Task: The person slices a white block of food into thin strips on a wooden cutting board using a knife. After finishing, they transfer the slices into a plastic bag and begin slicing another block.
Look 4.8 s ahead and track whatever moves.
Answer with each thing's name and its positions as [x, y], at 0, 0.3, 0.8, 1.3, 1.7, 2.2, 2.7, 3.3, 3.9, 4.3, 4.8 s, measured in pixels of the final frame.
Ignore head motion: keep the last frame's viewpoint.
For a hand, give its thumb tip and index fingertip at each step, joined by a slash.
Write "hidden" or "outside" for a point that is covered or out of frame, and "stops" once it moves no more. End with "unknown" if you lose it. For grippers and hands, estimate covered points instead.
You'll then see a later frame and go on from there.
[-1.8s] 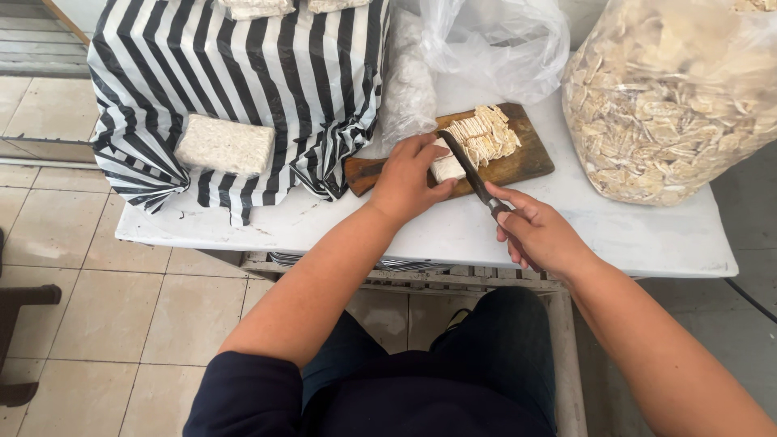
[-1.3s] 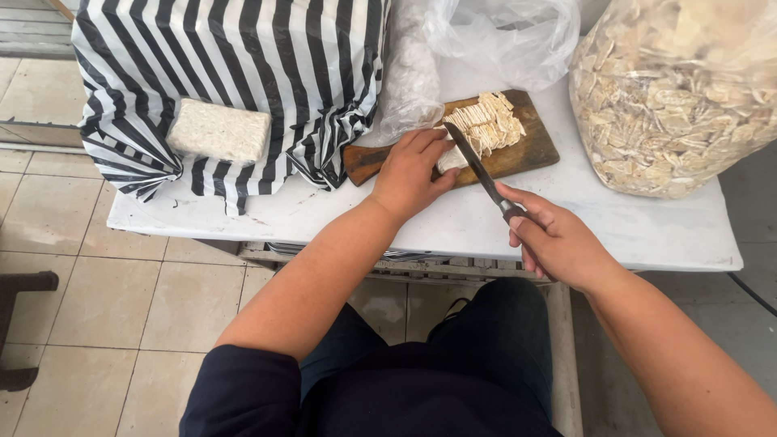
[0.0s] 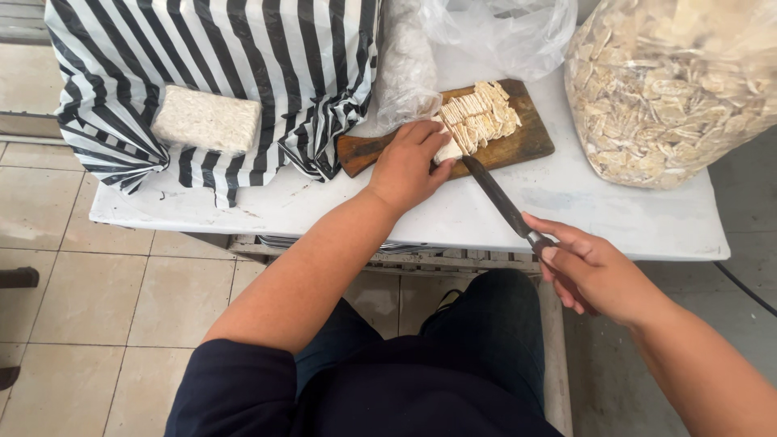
knife with wooden handle: [522, 228] [501, 194] [488, 184] [500, 213] [513, 207] [489, 190] [491, 197] [499, 197] [473, 172] [512, 227] [496, 193]
right hand: [545, 251]/[526, 221] [521, 224]/[503, 188] [502, 206]/[485, 172] [517, 237]/[500, 206] [531, 237]/[514, 202] [507, 218]/[490, 183] [502, 217]/[487, 187] [517, 225]/[500, 188] [483, 187]/[465, 159] [531, 251]/[513, 220] [510, 216]/[496, 185]

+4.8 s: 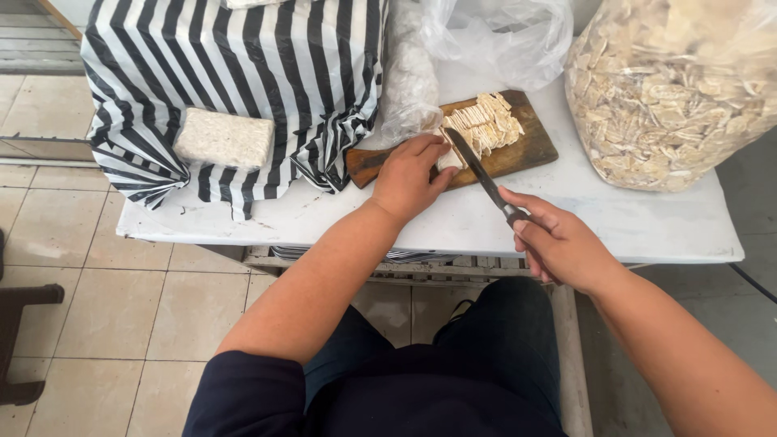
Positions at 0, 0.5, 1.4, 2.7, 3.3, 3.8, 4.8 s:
knife with wooden handle: [500, 202] [486, 194] [488, 198] [492, 203] [472, 188] [521, 233] [475, 194]
right hand: [515, 224]/[500, 194] [501, 214]/[482, 183] [502, 219]/[485, 185] [510, 230]/[491, 195] [483, 204]/[468, 172] [542, 257]/[524, 223] [490, 211]/[472, 182]

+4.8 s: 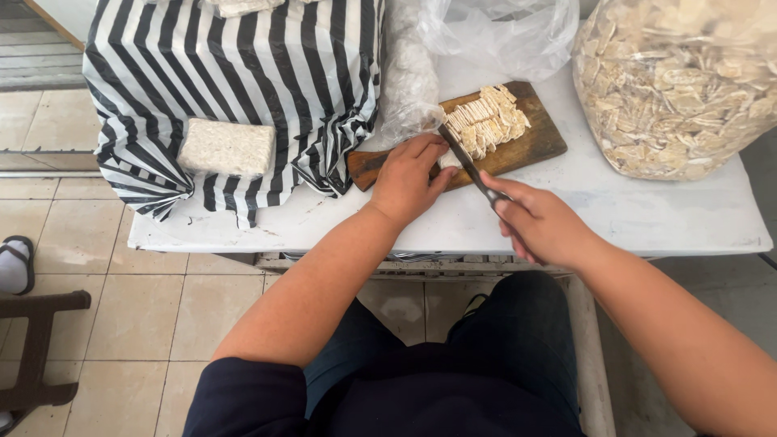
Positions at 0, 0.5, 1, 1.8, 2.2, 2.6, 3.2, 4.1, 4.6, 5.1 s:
knife with wooden handle: [486, 189] [510, 223] [499, 199] [480, 189] [535, 237] [493, 198] [477, 184] [492, 202] [485, 195] [504, 222]
right hand: [501, 207]/[482, 177] [529, 245]/[510, 215] [517, 222]/[499, 189] [496, 207]/[477, 178] [554, 256]/[533, 227] [510, 220]/[491, 188] [489, 196]/[470, 169] [509, 224]/[490, 190] [498, 212]/[480, 183] [520, 241]/[501, 209]

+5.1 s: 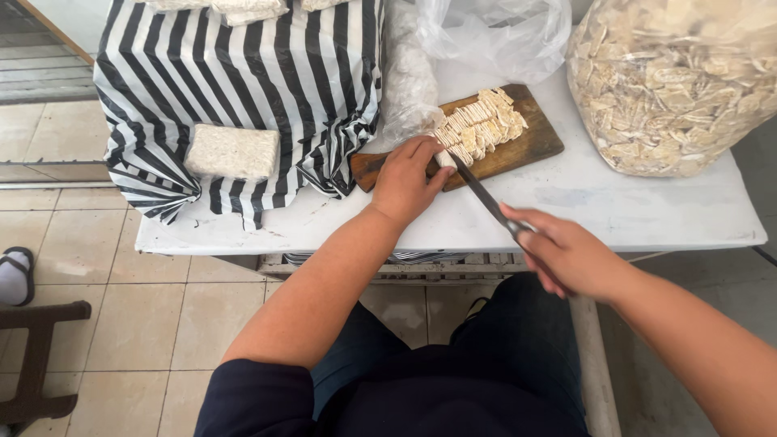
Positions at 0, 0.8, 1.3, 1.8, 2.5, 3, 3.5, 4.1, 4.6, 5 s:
knife with wooden handle: [504, 218] [489, 199] [475, 181] [528, 230] [489, 198] [477, 190] [523, 225] [483, 197] [487, 205] [526, 232]
right hand: [520, 237]/[500, 207] [506, 219]/[487, 189] [487, 192]/[467, 166] [547, 249]/[522, 218] [501, 215]/[485, 188] [490, 202]/[473, 176] [542, 247]/[523, 217] [499, 216]/[481, 187] [501, 219]/[484, 195] [543, 252]/[521, 220]

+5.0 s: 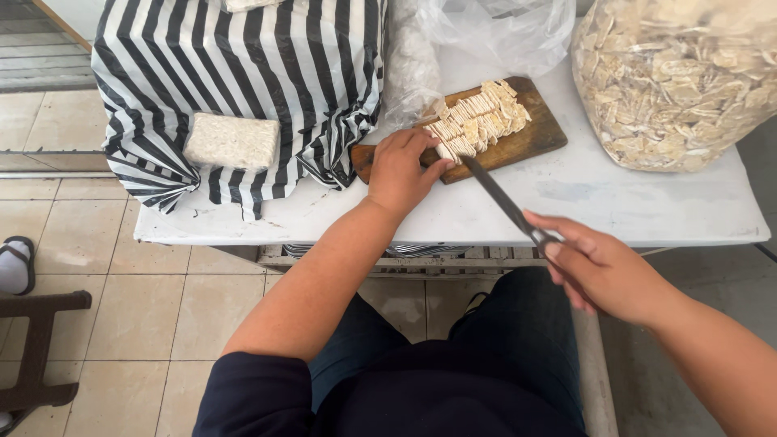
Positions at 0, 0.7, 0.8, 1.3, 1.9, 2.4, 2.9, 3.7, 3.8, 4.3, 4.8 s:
knife with wooden handle: [526, 226] [486, 193] [483, 191] [471, 180] [510, 210] [495, 200] [481, 191] [527, 239] [526, 231] [496, 207] [475, 186]
right hand: [542, 246]/[521, 214] [499, 209]/[483, 182] [499, 209]/[480, 179] [486, 194]/[468, 168] [527, 231]/[510, 200] unknown

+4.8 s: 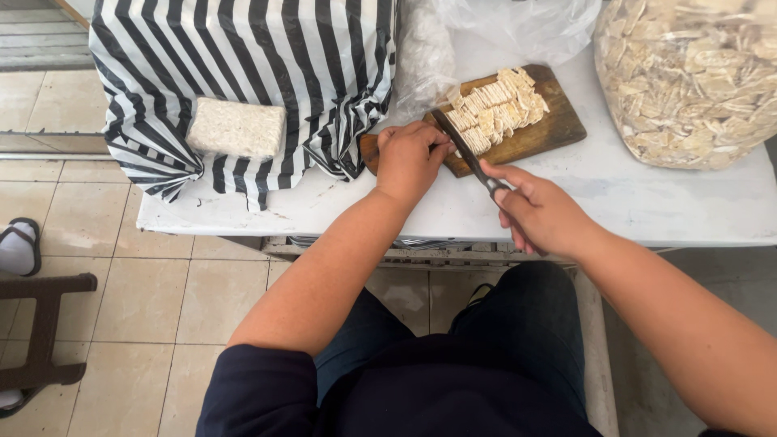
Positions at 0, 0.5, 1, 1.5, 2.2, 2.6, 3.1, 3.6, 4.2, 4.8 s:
knife with wooden handle: [486, 180] [533, 229] [578, 186] [592, 163] [601, 160] [607, 157] [613, 156] [610, 94] [588, 23] outside
wooden cutting board: [489, 123] [489, 123] [489, 123] [489, 124] [490, 124] [496, 130] [495, 128] [480, 17] [475, 26] [485, 42]
white food block cut into slices: [495, 110] [495, 110] [495, 110] [499, 114] [498, 113] [507, 119] [499, 114] [484, 5] [479, 14] [493, 32]
left hand: [450, 145]/[444, 144] [454, 144]/[447, 142] [456, 144]/[448, 144] [471, 155]/[450, 147] [422, 160]/[410, 133] [433, 168]/[416, 150] [401, 176]/[377, 157] [423, 63]/[393, 44] [419, 68]/[394, 41] [434, 76]/[412, 47]
right hand: [499, 195]/[481, 167] [553, 248]/[531, 217] [599, 207]/[590, 170] [605, 188]/[601, 156] [615, 184]/[603, 154] [622, 182]/[611, 152] [628, 182]/[616, 152] [582, 140]/[592, 136] [551, 75]/[569, 61] [554, 11]/outside

